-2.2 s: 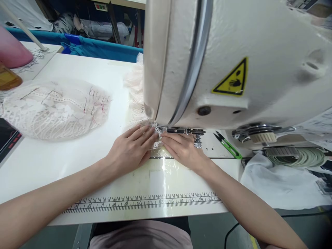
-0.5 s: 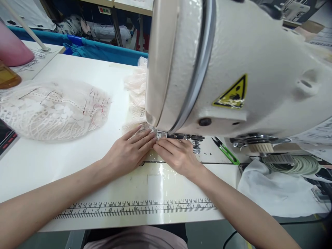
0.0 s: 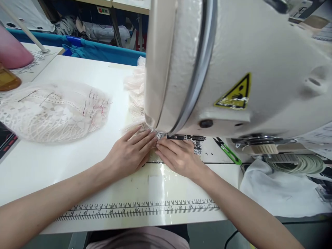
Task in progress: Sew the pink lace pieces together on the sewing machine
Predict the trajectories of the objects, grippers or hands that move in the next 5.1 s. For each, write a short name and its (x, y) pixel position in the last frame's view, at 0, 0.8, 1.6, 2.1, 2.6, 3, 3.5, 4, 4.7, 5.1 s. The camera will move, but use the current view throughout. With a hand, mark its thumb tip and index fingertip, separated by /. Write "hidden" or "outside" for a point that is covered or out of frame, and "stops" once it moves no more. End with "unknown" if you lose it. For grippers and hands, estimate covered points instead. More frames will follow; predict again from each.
pink lace piece: (147, 133) (150, 134) (145, 133) (144, 132) (142, 131) (139, 128) stops
pink lace piece: (54, 112) (54, 112) (54, 112) (54, 112) (54, 112) (54, 112) (71, 139) (151, 177) (146, 158) (146, 156)
left hand: (152, 149)/(159, 140) (151, 149)/(159, 139) (152, 149)/(158, 138) (152, 148)/(156, 137) (151, 147)/(155, 134) (144, 143)/(148, 127) (100, 148)/(106, 146) (159, 175)/(160, 164) (155, 150)/(162, 138) (156, 149)/(161, 137)
right hand: (160, 151)/(159, 147) (164, 148)/(163, 144) (165, 145)/(164, 139) (162, 147)/(161, 139) (164, 145)/(162, 141) (170, 144)/(169, 142) (167, 145)/(169, 144) (174, 151)/(164, 153) (169, 147)/(160, 141) (168, 146)/(160, 141)

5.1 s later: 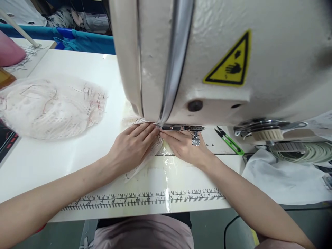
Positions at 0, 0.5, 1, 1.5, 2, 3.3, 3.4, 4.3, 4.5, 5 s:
pink lace piece: (144, 149) (145, 146) (144, 142) (150, 139) (150, 139) (148, 136) (147, 136) (149, 135) stops
left hand: (154, 142)/(159, 130) (153, 140)/(158, 129) (129, 170)/(138, 162) (143, 137)/(147, 143) (149, 141)/(159, 133) (141, 143)/(157, 138) (140, 142)/(156, 137) (148, 146)/(153, 132) (148, 146)/(152, 131) (150, 145)/(155, 132)
right hand: (167, 139)/(159, 134) (173, 137)/(161, 132) (173, 140)/(159, 139) (166, 142)/(159, 142) (164, 141)/(156, 144) (165, 140)/(157, 142) (162, 141)/(155, 142) (164, 141)/(159, 142) (166, 139)/(160, 141) (169, 137)/(161, 136)

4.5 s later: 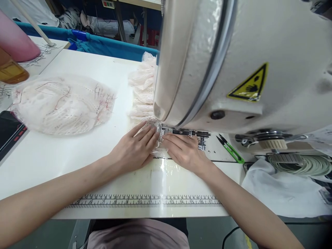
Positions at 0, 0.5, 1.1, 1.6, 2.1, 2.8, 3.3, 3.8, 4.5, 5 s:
left hand: (154, 148)/(158, 134) (156, 147)/(161, 135) (155, 146)/(162, 141) (150, 141)/(155, 141) (154, 151)/(146, 154) (154, 154)/(158, 151) (150, 149)/(160, 137) (152, 149)/(160, 135) (156, 151)/(160, 134) (156, 150)/(164, 135)
right hand: (171, 143)/(165, 144) (174, 141)/(166, 139) (172, 141)/(164, 138) (170, 141)/(164, 141) (164, 152)/(160, 155) (163, 156)/(160, 159) (159, 155)/(157, 157) (162, 154)/(159, 156) (169, 148)/(166, 152) (173, 143)/(170, 144)

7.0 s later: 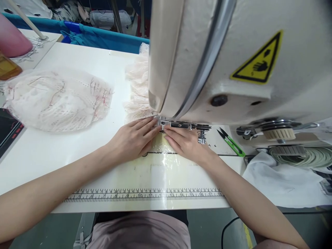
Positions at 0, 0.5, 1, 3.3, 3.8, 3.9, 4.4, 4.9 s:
pink lace piece: (150, 122) (148, 121) (148, 118) (141, 117) (141, 117) (141, 117) hidden hidden
pink lace piece: (58, 100) (58, 100) (58, 100) (57, 106) outside outside (152, 152) (153, 153)
left hand: (154, 139)/(161, 127) (154, 137)/(160, 125) (153, 138)/(161, 126) (74, 111)/(67, 113) unknown
right hand: (168, 138)/(164, 129) (165, 138)/(163, 130) (167, 137)/(164, 129) (171, 135)/(168, 129) (171, 136)/(168, 132) (170, 135)/(168, 130) (177, 128)/(171, 124) (170, 132)/(164, 127)

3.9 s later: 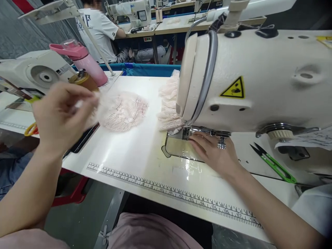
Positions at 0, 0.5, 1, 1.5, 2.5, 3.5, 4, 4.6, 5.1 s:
pink lace piece: (101, 107) (176, 153) (176, 154) (175, 152) (178, 144) (180, 140) (180, 139) stops
left hand: (98, 98)/(89, 96) (178, 133)/(179, 131) (183, 149)/(189, 138) (184, 148)/(188, 137) (166, 161)/(171, 161) (181, 153)/(183, 151) (180, 154)/(186, 150) (178, 150)/(184, 147) (172, 143)/(178, 144)
right hand: (193, 141)/(191, 137) (200, 136)/(195, 132) (194, 139)/(188, 135) (193, 140)/(186, 136) (194, 155)/(189, 154) (191, 152)/(186, 152) (192, 150)/(187, 150) (189, 151)/(184, 151) (187, 149)/(180, 149)

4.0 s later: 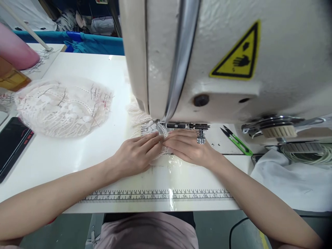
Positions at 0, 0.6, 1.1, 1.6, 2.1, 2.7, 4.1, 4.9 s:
left hand: (157, 153)/(163, 147) (155, 149)/(161, 144) (147, 142)/(153, 142) (150, 141)/(156, 133) (156, 144)/(161, 132) (155, 142)/(163, 132) (153, 143)/(157, 130) (155, 142)/(161, 130)
right hand: (169, 146)/(164, 147) (166, 148)/(161, 148) (164, 145)/(157, 146) (165, 142)/(158, 144) (170, 138)/(162, 136) (171, 133)/(167, 132) (168, 140)/(160, 141) (171, 134)/(167, 133)

